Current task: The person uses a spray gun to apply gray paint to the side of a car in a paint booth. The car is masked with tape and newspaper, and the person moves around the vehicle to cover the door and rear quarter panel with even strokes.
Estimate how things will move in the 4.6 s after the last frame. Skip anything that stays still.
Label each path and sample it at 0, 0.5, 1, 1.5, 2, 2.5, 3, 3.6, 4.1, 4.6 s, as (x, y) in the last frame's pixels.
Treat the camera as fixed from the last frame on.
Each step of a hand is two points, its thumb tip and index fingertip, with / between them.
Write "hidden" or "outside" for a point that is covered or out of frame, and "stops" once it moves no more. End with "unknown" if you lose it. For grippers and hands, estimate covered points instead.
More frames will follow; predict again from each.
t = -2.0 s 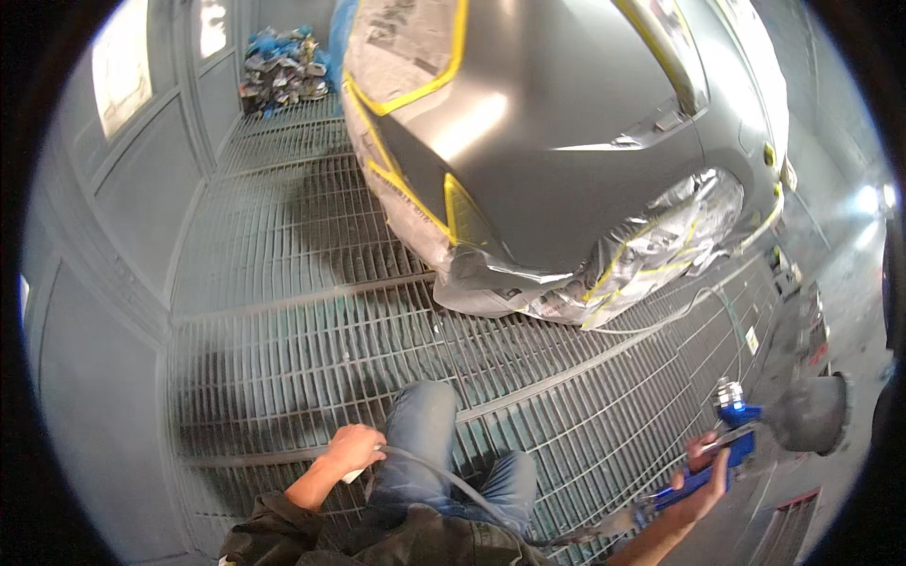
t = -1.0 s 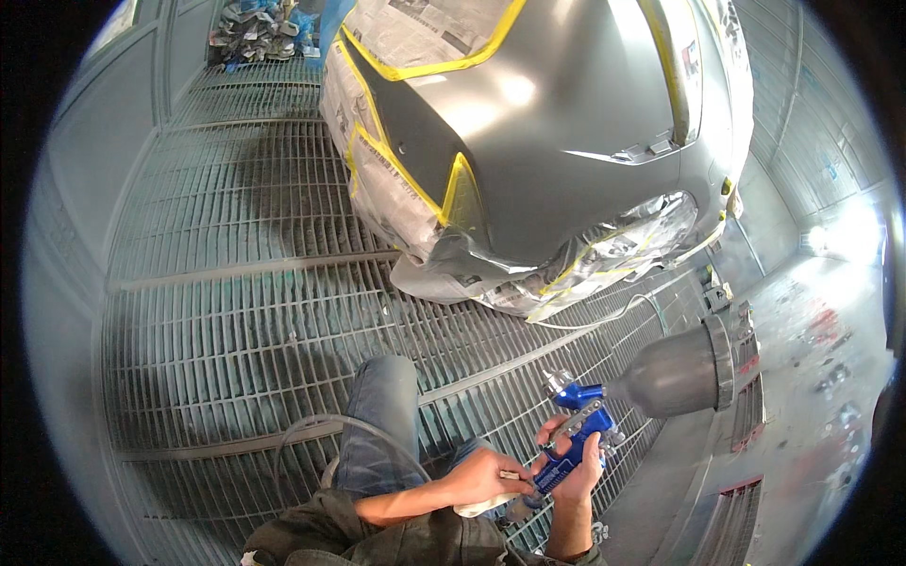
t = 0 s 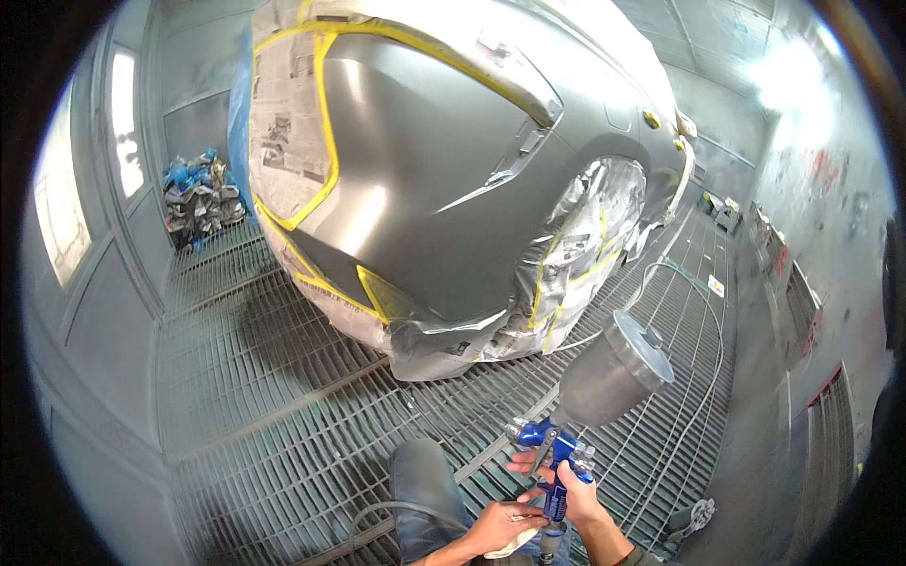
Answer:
blue spray gun with gray cup: (558, 436) (573, 433) (566, 388) (577, 390) (685, 382) (668, 420) (664, 421) (632, 426) (606, 399) (553, 414)
gray air hose: (422, 509) (443, 502) (508, 517) (524, 517) (505, 517) (486, 530) (487, 536) (482, 523) (437, 487) (424, 491)
small white cloth: (512, 543) (509, 545) (546, 454) (555, 449) (360, 512) hidden hidden hidden (315, 553) outside
left hand: (541, 523)/(543, 516) (543, 523)/(543, 512) (572, 447)/(551, 441) (576, 446)/(553, 447) (377, 510)/(381, 493) (358, 524)/(355, 516) (356, 543)/(355, 541) (344, 548)/(344, 544) (311, 539)/(306, 529) (314, 553)/(312, 544)
right hand: (562, 461)/(531, 444) (569, 458)/(550, 448) (541, 437)/(583, 403) (559, 429)/(585, 403) (673, 403)/(660, 396) (655, 443)/(648, 430) (661, 437)/(642, 439) (627, 446)/(614, 438) (594, 420)/(582, 416) (543, 433)/(534, 429)

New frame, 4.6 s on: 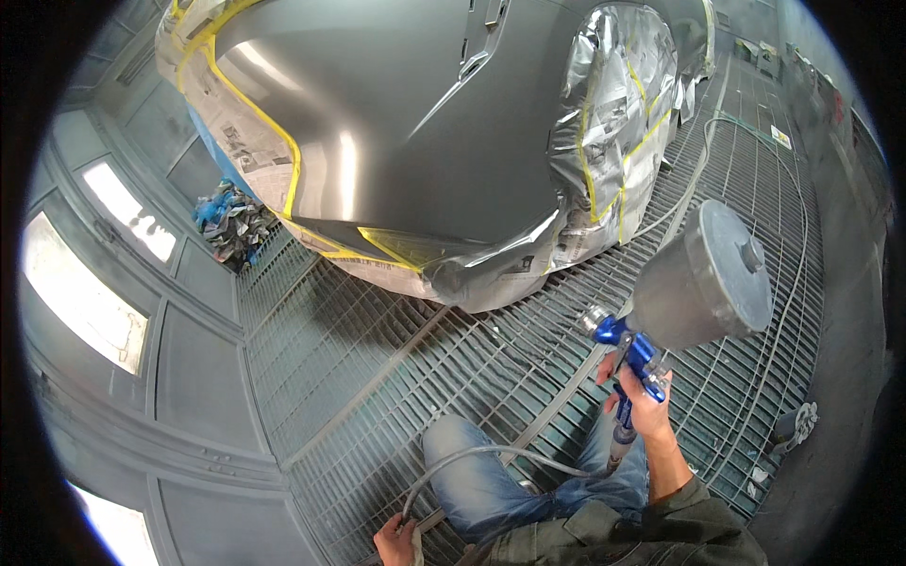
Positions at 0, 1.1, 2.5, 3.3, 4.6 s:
blue spray gun with gray cup: (631, 340) (679, 341) (617, 271) (637, 218) (602, 107)
gray air hose: (501, 449) (539, 437) (530, 391) (515, 379) (531, 336)
small white cloth: (418, 546) (422, 513) (469, 521) (443, 517) hidden
left hand: (410, 524)/(409, 514) (419, 499)/(416, 492) (466, 498)/(460, 492) (440, 495)/(432, 490) (438, 467)/(432, 457)
right hand: (621, 369)/(611, 361) (669, 366)/(655, 358) (606, 292)/(607, 298) (627, 249)/(624, 256) (621, 162)/(602, 166)

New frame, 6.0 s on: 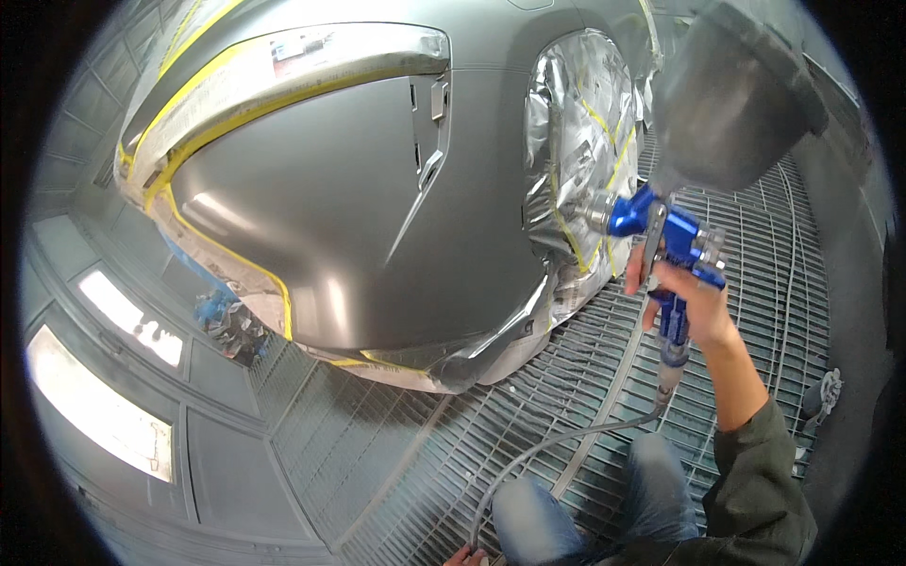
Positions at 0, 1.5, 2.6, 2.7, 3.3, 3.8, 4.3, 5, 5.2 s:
blue spray gun with gray cup: (662, 218) (658, 136) (642, 36) (626, 57) outside outside outside outside outside
gray air hose: (549, 443) (671, 263) (685, 151) (681, 195) (685, 88) (673, 92) (677, 72) (680, 31) (687, 33)
small white cloth: hidden hidden (768, 407) (758, 478) (792, 314) (798, 361) (809, 355) (786, 184) (812, 231)
left hand: (481, 550)/(473, 541) (655, 498)/(642, 494) (728, 366)/(704, 390) (715, 450)/(689, 476) (757, 286)/(738, 306) (748, 333)/(723, 354) (760, 324)/(737, 354) (750, 165)/(740, 191) (758, 206)/(742, 228)
right hand: (658, 265)/(636, 256) (669, 154)/(656, 156) (667, 45)/(659, 49) (663, 67)/(650, 74) outside outside outside outside outside

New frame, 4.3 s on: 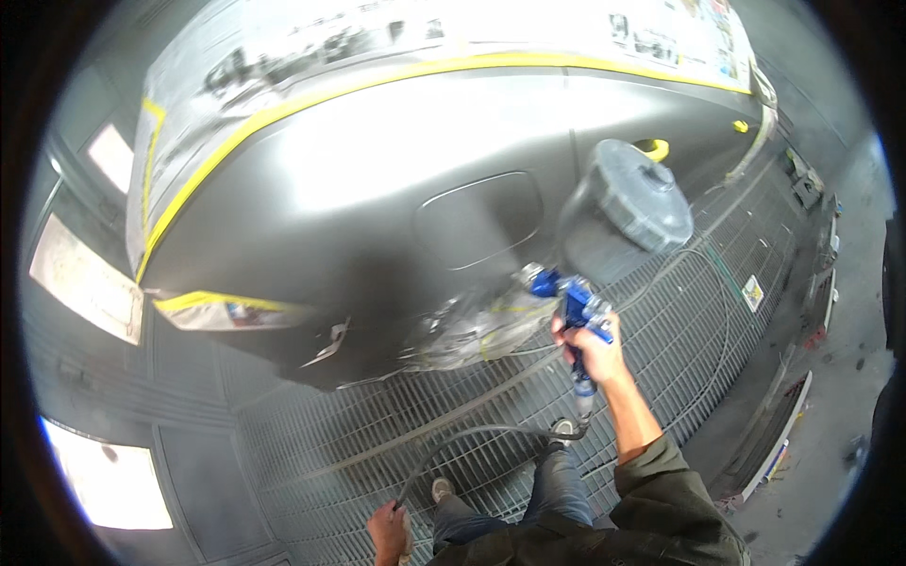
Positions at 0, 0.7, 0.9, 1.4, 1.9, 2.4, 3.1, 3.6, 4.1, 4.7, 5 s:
blue spray gun with gray cup: (572, 289) (709, 235) (661, 260) (607, 284) (702, 257) (766, 246) (763, 219) (723, 239) (636, 265) (652, 283) (654, 282)
gray air hose: (481, 429) (580, 383) (550, 410) (482, 434) (548, 418) (672, 362) (703, 325) (672, 315) (615, 343) (604, 338) (616, 347)
small white cloth: (408, 535) (482, 501) (450, 523) (421, 545) (450, 535) (557, 470) (596, 429) hidden hidden hidden hidden
left hand: (403, 510)/(393, 505) (481, 476)/(470, 473) (447, 492)/(438, 485) (412, 512)/(405, 508) (448, 501)/(440, 494) (558, 446)/(546, 441) (591, 409)/(584, 405) (620, 368)/(613, 363) (566, 426)/(562, 425) (552, 394)/(548, 391) (568, 365)/(564, 359)
right hand: (568, 337)/(556, 326) (702, 273)/(693, 256) (664, 306)/(647, 282) (602, 338)/(587, 312) (690, 293)/(682, 278) (764, 265)/(751, 263) (766, 231)/(756, 230) (724, 254)/(718, 253) (644, 284)/(633, 281) (649, 299)/(646, 297) (651, 295)/(647, 288)

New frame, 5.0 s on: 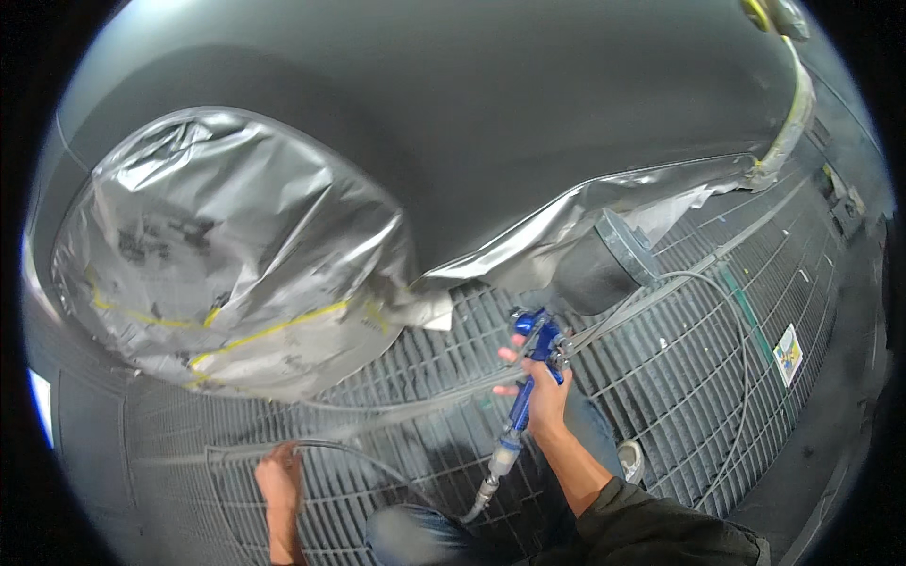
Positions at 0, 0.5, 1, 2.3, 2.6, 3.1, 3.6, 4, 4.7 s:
blue spray gun with gray cup: (545, 327) (624, 278) (721, 227) (679, 223) (732, 202) (677, 218) (557, 252) (718, 179) (729, 153)
gray air hose: (385, 468) (420, 429) (564, 416) (589, 358) (625, 327) (588, 381) (508, 420) (618, 360) (628, 356)
small white cloth: hidden (523, 418) (470, 454) hidden hidden hidden hidden hidden (430, 468)
left hand: (297, 460)/(293, 447) (552, 385)/(550, 374) (503, 457)/(507, 426) (451, 431)/(442, 423) (481, 416)/(468, 405) (442, 440)/(430, 430) (387, 471)/(375, 463) (450, 449)/(444, 436) (431, 452)/(415, 441)
right hand: (529, 360)/(523, 340) (612, 310)/(584, 283) (721, 257)/(687, 246) (670, 241)/(667, 250) (721, 216)/(718, 214) (670, 242)/(670, 253) (559, 290)/(550, 282) (712, 205)/(706, 211) (724, 185)/(717, 182)

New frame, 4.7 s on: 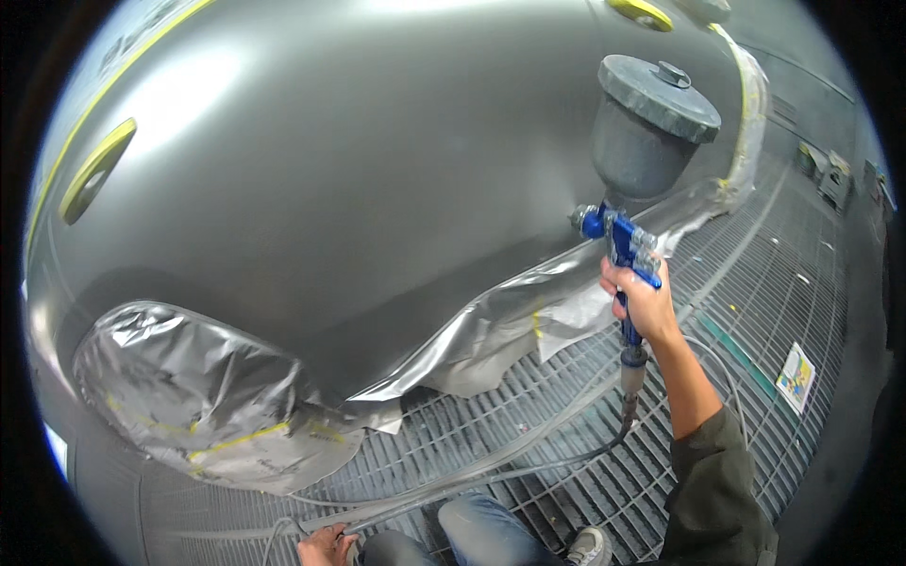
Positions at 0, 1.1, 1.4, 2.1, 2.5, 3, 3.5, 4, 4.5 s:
blue spray gun with gray cup: (617, 228) (566, 161) (691, 132) (339, 184) (87, 319) (176, 149) (653, 30) outside (106, 161)
gray air hose: (495, 481) (464, 510) (541, 458) (298, 544) (202, 555) (258, 548) (518, 467) (279, 520) hidden
small white cloth: (353, 553) hidden hidden (252, 564) outside (236, 556) outside hidden hidden
left hand: (352, 541)/(342, 532) (345, 548)/(336, 538) (386, 536)/(377, 525) (256, 543)/(247, 533) (197, 549)/(190, 540) (232, 544)/(233, 534) outside outside unknown
right hand: (612, 272)/(606, 270) (571, 218)/(567, 226) (688, 168)/(683, 176) (321, 301)/(357, 252) (82, 373)/(113, 334) (168, 227)/(178, 229) (664, 65)/(660, 67) (536, 21)/(534, 22) (77, 228)/(83, 225)

